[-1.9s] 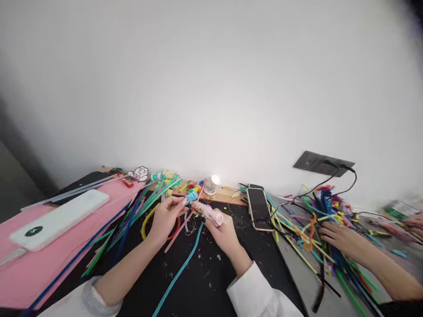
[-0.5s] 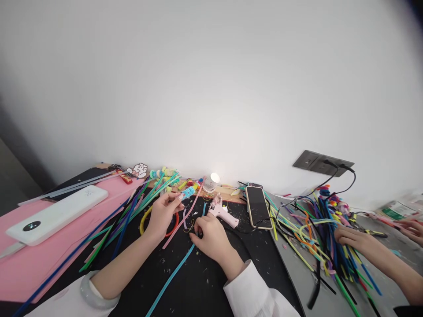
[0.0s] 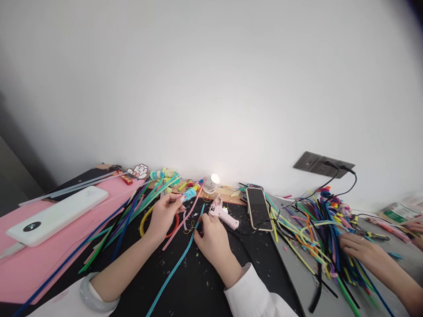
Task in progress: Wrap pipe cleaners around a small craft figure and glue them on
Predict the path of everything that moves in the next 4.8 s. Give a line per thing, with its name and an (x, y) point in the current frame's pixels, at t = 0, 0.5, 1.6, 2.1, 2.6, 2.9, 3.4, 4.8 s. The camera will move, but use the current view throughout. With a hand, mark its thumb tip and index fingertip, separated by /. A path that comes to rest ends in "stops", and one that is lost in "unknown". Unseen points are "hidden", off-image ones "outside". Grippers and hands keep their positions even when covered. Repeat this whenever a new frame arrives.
small blue-wrapped craft figure: (189, 194) (189, 194) (186, 191) (190, 195) (181, 189) (201, 213) (196, 206) (201, 205)
light blue pipe cleaner: (181, 260) (198, 263) (217, 262) (219, 265) (215, 260) (218, 263) (219, 263) (221, 267)
left hand: (186, 197)/(183, 200) (185, 198)/(182, 199) (182, 195)/(178, 198) (186, 198)/(182, 200) (178, 193)/(175, 195) (196, 214)/(195, 219) (192, 207)/(189, 210) (197, 208)/(192, 204)
right hand: (201, 230)/(200, 224) (202, 237)/(197, 235) (206, 222)/(199, 217) (205, 215)/(199, 210) (202, 218)/(199, 211) (214, 208)/(208, 216) (223, 206)/(219, 216) (209, 212)/(207, 219)

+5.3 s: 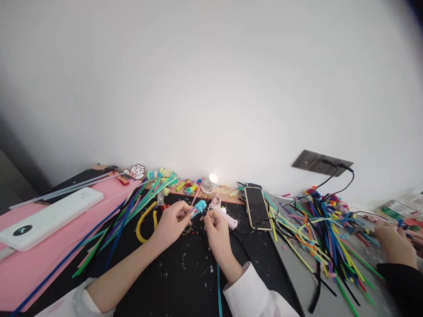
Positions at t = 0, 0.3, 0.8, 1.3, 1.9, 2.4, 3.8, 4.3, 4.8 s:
left hand: (196, 212)/(192, 215) (193, 214)/(192, 217) (192, 214)/(193, 218) (193, 214)/(193, 217) (197, 213)/(196, 203) (199, 213)/(198, 209) (199, 212)/(195, 213) stops
right hand: (204, 214)/(205, 222) (203, 214)/(203, 223) (202, 214)/(203, 224) (202, 215)/(204, 223) (203, 213)/(206, 222) (203, 213)/(206, 223) (205, 215)/(207, 203) stops

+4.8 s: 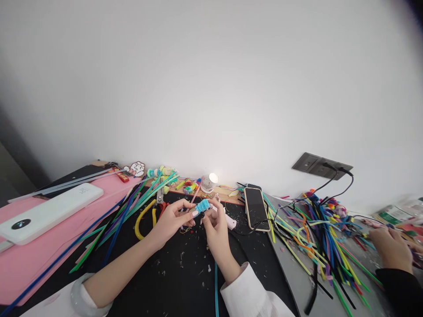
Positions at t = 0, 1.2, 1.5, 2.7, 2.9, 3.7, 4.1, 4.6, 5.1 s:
small blue-wrapped craft figure: (202, 207) (201, 208) (201, 208) (197, 206) (198, 211) (206, 227) (202, 210) (205, 214) (205, 213)
left hand: (197, 212)/(194, 210) (199, 212)/(198, 211) (199, 213)/(198, 215) (193, 211)/(193, 214) (193, 215)/(195, 218) (200, 228)/(197, 234) (200, 214)/(197, 218) (199, 220)/(197, 222) (200, 220)/(199, 220)
right hand: (204, 214)/(207, 202) (204, 215)/(207, 203) (204, 215)/(207, 202) (202, 213)/(204, 220) (201, 216)/(202, 222) (200, 216)/(202, 222) (217, 208)/(214, 204) (202, 215)/(201, 211) (204, 214)/(201, 209)

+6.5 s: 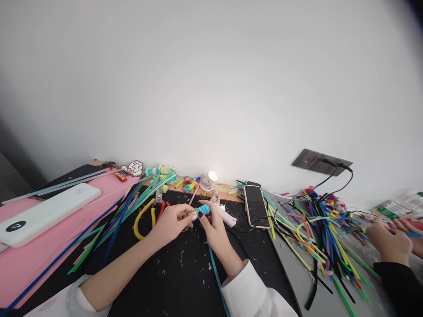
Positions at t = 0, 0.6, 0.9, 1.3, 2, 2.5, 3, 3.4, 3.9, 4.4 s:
small blue-wrapped craft figure: (203, 210) (202, 210) (202, 210) (203, 210) (200, 210) (199, 210) (196, 203) (198, 207) (200, 212) (199, 208)
left hand: (197, 215)/(197, 217) (198, 216)/(197, 216) (200, 217)/(197, 216) (199, 216)/(199, 214) (197, 212)/(196, 211) (195, 210)/(192, 210) (192, 207)/(189, 208) (193, 209)/(193, 210) (194, 214)/(193, 214) (195, 210)/(189, 212)
right hand: (201, 213)/(200, 203) (200, 216)/(200, 203) (201, 218)/(200, 203) (202, 216)/(202, 202) (202, 223)/(200, 198) (202, 222)/(200, 197) (200, 216)/(197, 210) (203, 216)/(201, 220) (204, 215)/(202, 222) (199, 219)/(205, 196)

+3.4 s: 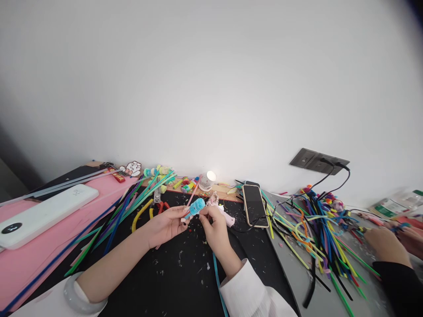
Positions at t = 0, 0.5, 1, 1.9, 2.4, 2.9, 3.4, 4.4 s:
light blue pipe cleaner: (215, 264) (215, 265) (214, 264) (209, 262) (180, 169) (213, 181) (209, 180) (199, 177)
right hand: (202, 216)/(200, 220) (202, 215)/(201, 222) (198, 219)/(203, 196) (198, 216)/(201, 199) (196, 221)/(192, 207) (203, 211)/(201, 217) (203, 211)/(204, 221) (196, 218)/(195, 226)

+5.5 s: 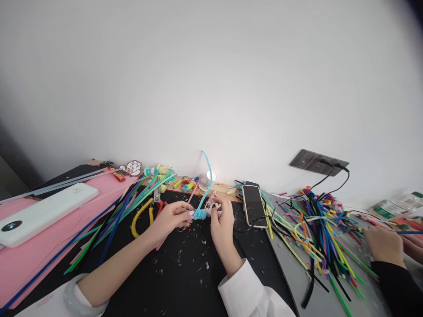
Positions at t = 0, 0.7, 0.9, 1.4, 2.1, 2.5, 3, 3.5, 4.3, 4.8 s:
small blue-wrapped craft figure: (199, 214) (188, 196) (185, 189) (183, 188) (184, 189) (184, 188) (185, 187) (184, 187) (186, 186) (196, 201)
pink hot glue gun: (215, 207) (214, 200) (220, 203) (208, 210) (208, 210) (208, 210) (208, 209) (207, 208) (209, 205) (207, 212)
light blue pipe cleaner: (211, 178) (169, 174) (162, 174) (162, 175) (162, 175) (162, 174) (163, 175) (163, 174) (163, 174) (181, 177)
left hand: (197, 213)/(193, 211) (184, 199)/(181, 197) (179, 196)/(177, 194) (178, 198)/(177, 194) (178, 197)/(177, 194) (178, 197)/(178, 194) (178, 197)/(178, 194) (177, 196)/(177, 193) (179, 196)/(178, 193) (191, 206)/(192, 199)
right hand: (216, 209)/(212, 200) (216, 209)/(218, 199) (214, 206)/(214, 200) (201, 215)/(200, 212) (201, 214)/(201, 216) (201, 214)/(199, 211) (202, 214)/(198, 209) (202, 214)/(199, 209) (214, 215)/(213, 206) (211, 214)/(207, 201)

